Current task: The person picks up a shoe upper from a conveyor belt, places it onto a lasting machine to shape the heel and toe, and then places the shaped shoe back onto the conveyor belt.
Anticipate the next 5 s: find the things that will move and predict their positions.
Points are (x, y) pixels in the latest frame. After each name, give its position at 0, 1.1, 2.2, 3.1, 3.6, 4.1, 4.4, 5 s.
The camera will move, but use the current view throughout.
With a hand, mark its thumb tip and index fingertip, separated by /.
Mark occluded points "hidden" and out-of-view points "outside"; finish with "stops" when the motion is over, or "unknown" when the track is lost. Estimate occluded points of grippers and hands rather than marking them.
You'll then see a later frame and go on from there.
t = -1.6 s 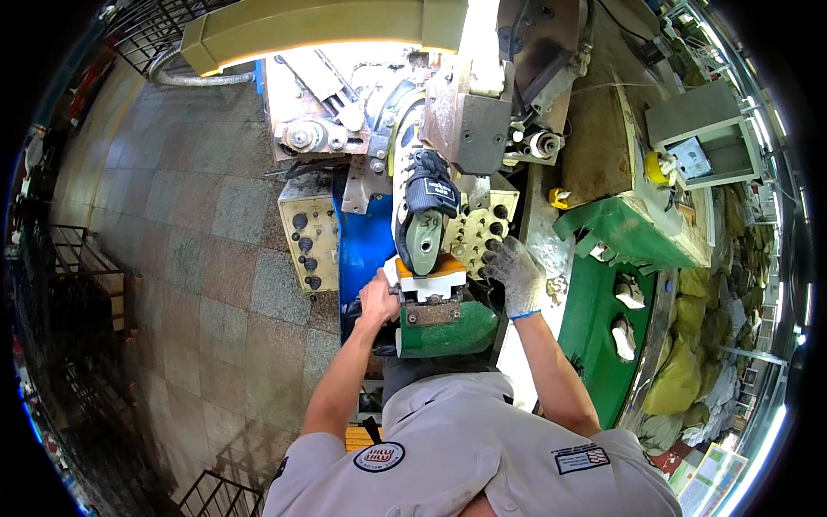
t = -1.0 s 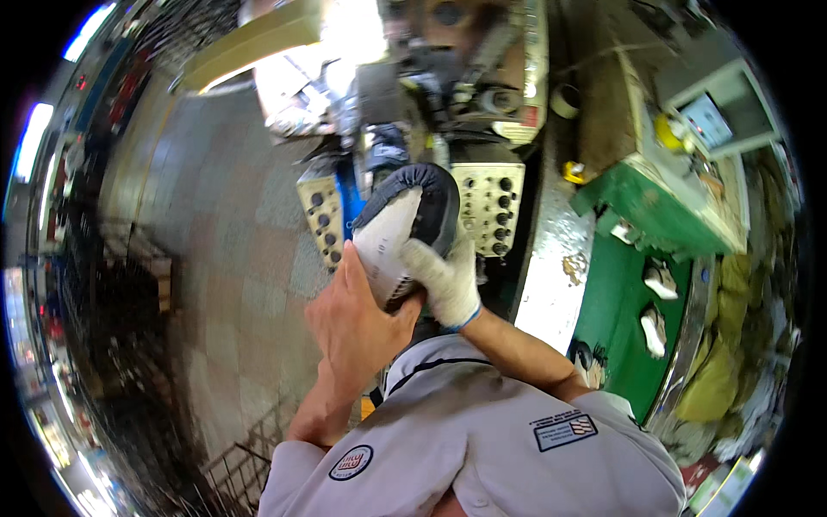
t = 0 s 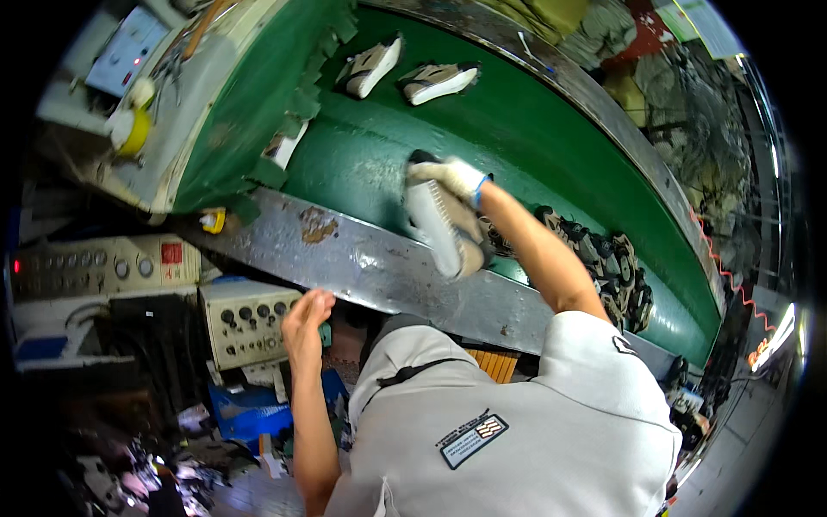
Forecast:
tan and black shoe on a last: (443, 217) (483, 208) stops
tan and black shoe on a last: (205, 470) (205, 470) (205, 470) (205, 470) (205, 470) (205, 470) (275, 445) outside
tan and black shoe on a last: (439, 81) (393, 126) (206, 457) (208, 438) (212, 439) stops
left hand: (317, 296)/(322, 290) (301, 315)/(300, 310) (214, 465)/(207, 461) (215, 446)/(216, 432) (216, 447)/(213, 430) (279, 430)/(276, 429) (311, 394)/(302, 404) (312, 506)/(302, 494)
right hand: (415, 176)/(422, 187) (416, 142)/(393, 140) (197, 441)/(192, 429) (203, 420)/(203, 423) (196, 422)/(200, 425) (220, 366)/(220, 367) (256, 351)/(257, 348) (246, 474)/(243, 461)

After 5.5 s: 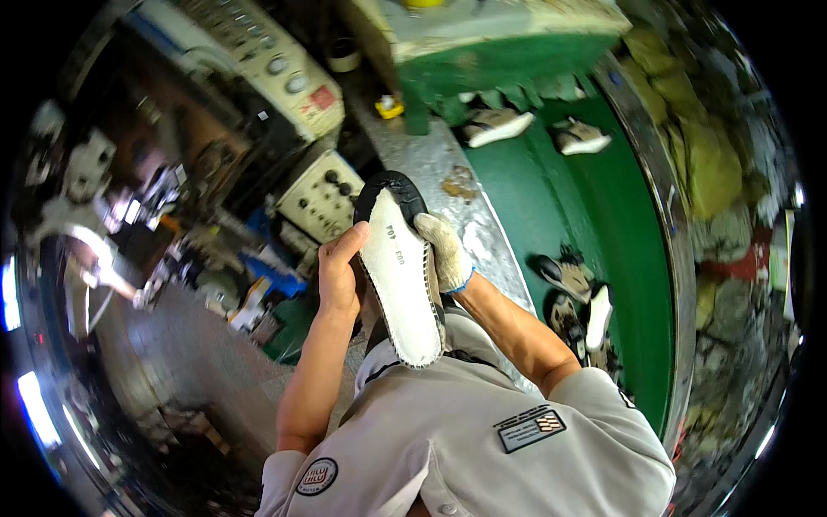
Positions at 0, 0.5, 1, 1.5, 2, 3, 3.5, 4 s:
tan and black shoe on a last: (399, 268) (548, 241) stops
tan and black shoe on a last: (498, 125) (498, 125) (501, 127) (388, 198) (234, 273) (197, 256) stops
left hand: (359, 225)/(373, 225) (404, 265)/(401, 265) (408, 291)/(405, 289) (320, 197)/(322, 193) (226, 269)/(225, 262) (211, 262)/(225, 255) (217, 262)/(227, 250) (243, 291)/(245, 285)
right hand: (418, 215)/(390, 212) (525, 187)/(541, 194) (487, 129)/(501, 141) (418, 190)/(390, 194) (261, 240)/(256, 235) (222, 227)/(219, 229) (223, 221)/(222, 232) (301, 191)/(284, 194)

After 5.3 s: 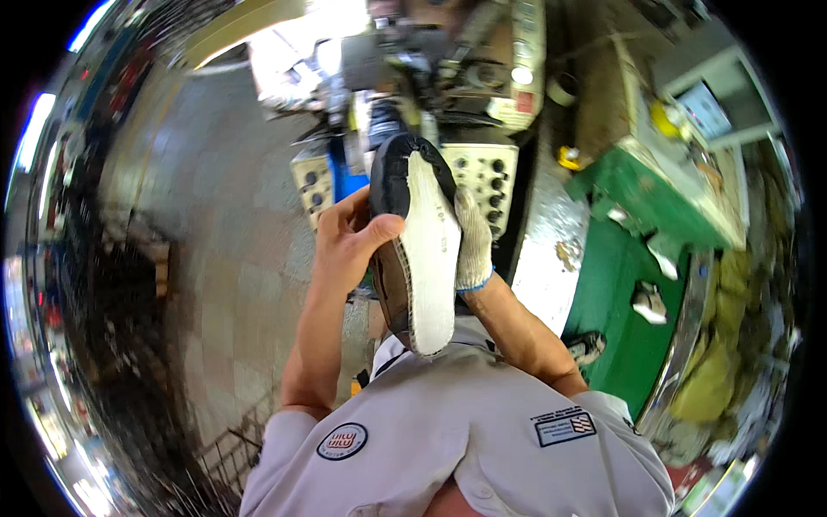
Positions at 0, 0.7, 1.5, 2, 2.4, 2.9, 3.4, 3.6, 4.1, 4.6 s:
tan and black shoe on a last: (415, 242) (568, 322) (578, 361) stops
tan and black shoe on a last: (649, 302) (649, 302) (648, 311) (636, 287) (517, 199) (400, 129) (392, 124) (390, 123) (390, 128) (392, 131)
left hand: (388, 206)/(392, 197) (605, 293)/(588, 277) (514, 294)/(506, 282) (560, 245)/(553, 237) (483, 162)/(477, 166) (358, 132)/(351, 118) (370, 134)/(394, 137) (367, 132)/(388, 142) (366, 134)/(386, 143) (373, 137)/(396, 143)
right hand: (463, 193)/(421, 180) (612, 310)/(604, 296) (643, 300)/(634, 319) (629, 314)/(624, 291) (536, 209)/(515, 195) (431, 130)/(421, 121) (424, 121)/(416, 118) (422, 122)/(409, 118) (419, 127)/(403, 128) (420, 137)/(420, 128)

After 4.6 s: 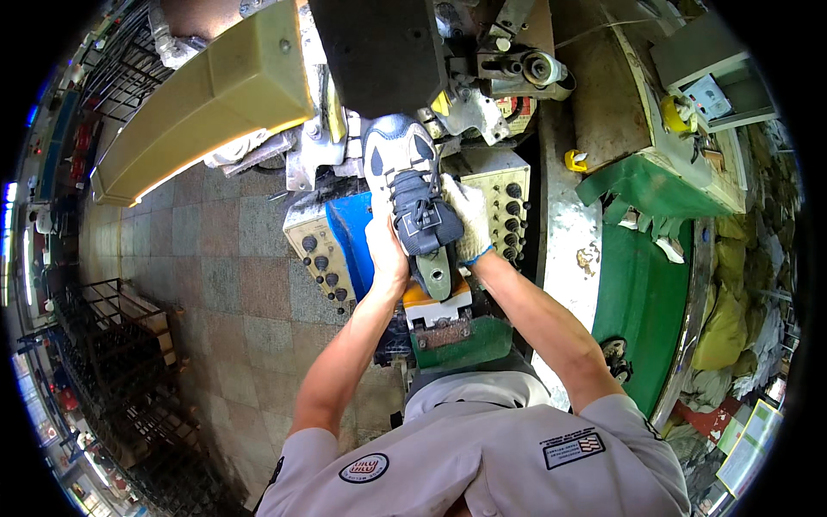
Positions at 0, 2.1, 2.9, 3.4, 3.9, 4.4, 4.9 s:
tan and black shoe on a last: hidden hidden (430, 373) (590, 354) (618, 364) (624, 356) (613, 409)
left hand: (381, 204)/(408, 202) (440, 294)/(430, 282) (388, 389)/(392, 348) (576, 326)/(578, 301) (637, 329)/(620, 326) (645, 317)/(634, 316) (577, 318)/(567, 314)
right hand: (437, 192)/(433, 179) (552, 253)/(541, 246) (535, 313)/(440, 290) (624, 351)/(604, 289) (641, 369)/(627, 311) (650, 352)/(640, 311) (643, 381)/(636, 392)

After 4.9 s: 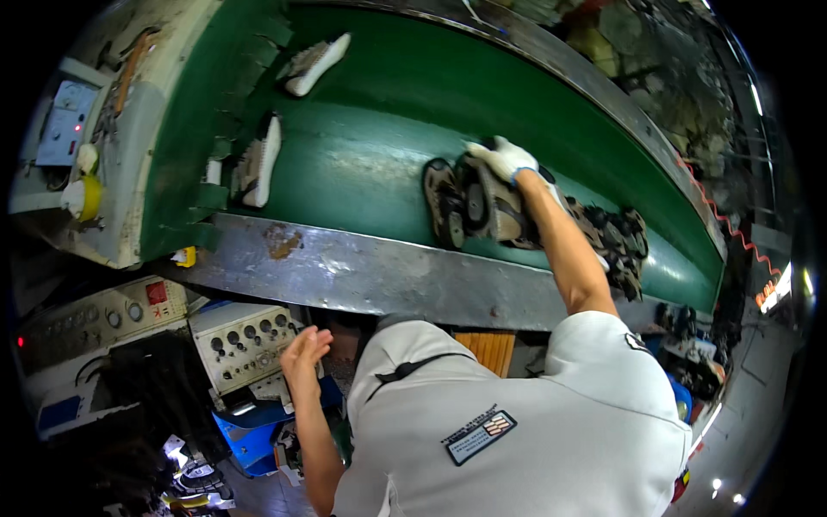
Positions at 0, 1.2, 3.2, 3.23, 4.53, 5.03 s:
tan and black shoe on a last: hidden hidden hidden hidden (294, 429) (310, 516)
tan and black shoe on a last: (257, 162) (230, 374) (223, 480) (222, 481) (230, 491) (230, 491)
left hand: (312, 334)/(315, 328) (212, 417)/(208, 403) (231, 477)/(226, 460) (230, 477)/(226, 460) (314, 412)/(310, 424) outside/(313, 510)
right hand: (476, 146)/(499, 144) (233, 333)/(229, 349) (217, 447)/(219, 444) (216, 448)/(219, 446) (243, 399)/(240, 381) (262, 502)/(248, 475)

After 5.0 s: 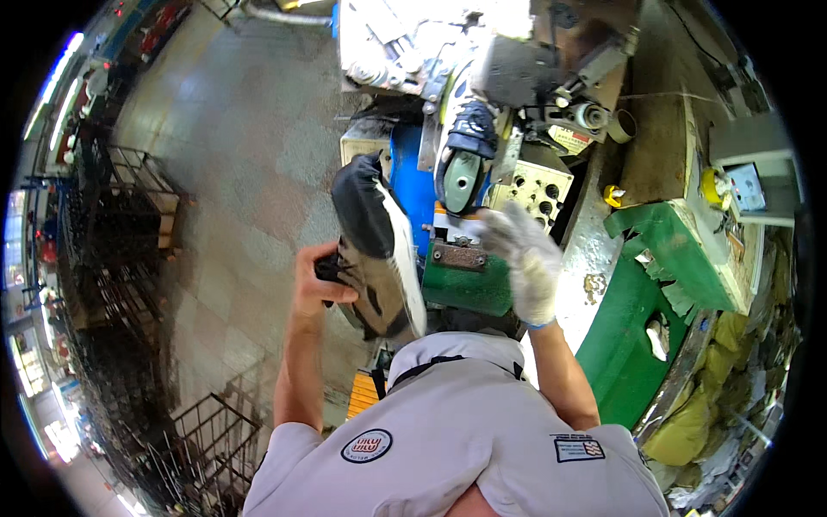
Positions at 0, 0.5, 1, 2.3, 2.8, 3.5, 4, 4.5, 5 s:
tan and black shoe on a last: (377, 248) (531, 321) (552, 349) (604, 366) (626, 364) (602, 360) stops
left hand: (359, 291)/(366, 245) (540, 271)/(546, 219) (575, 320)/(593, 290) (642, 332)/(630, 332) (654, 350)/(632, 342) (629, 330)/(620, 315) (623, 348)/(622, 325) (623, 348)/(623, 332) (652, 299)/(629, 316)
right hand: (527, 245)/(512, 209) (544, 312)/(535, 258) (565, 348)/(555, 294) (628, 314)/(614, 295) (628, 337)/(614, 315) (601, 355)/(596, 333) (605, 361)/(599, 332) (610, 354)/(596, 337) (613, 351)/(604, 325)

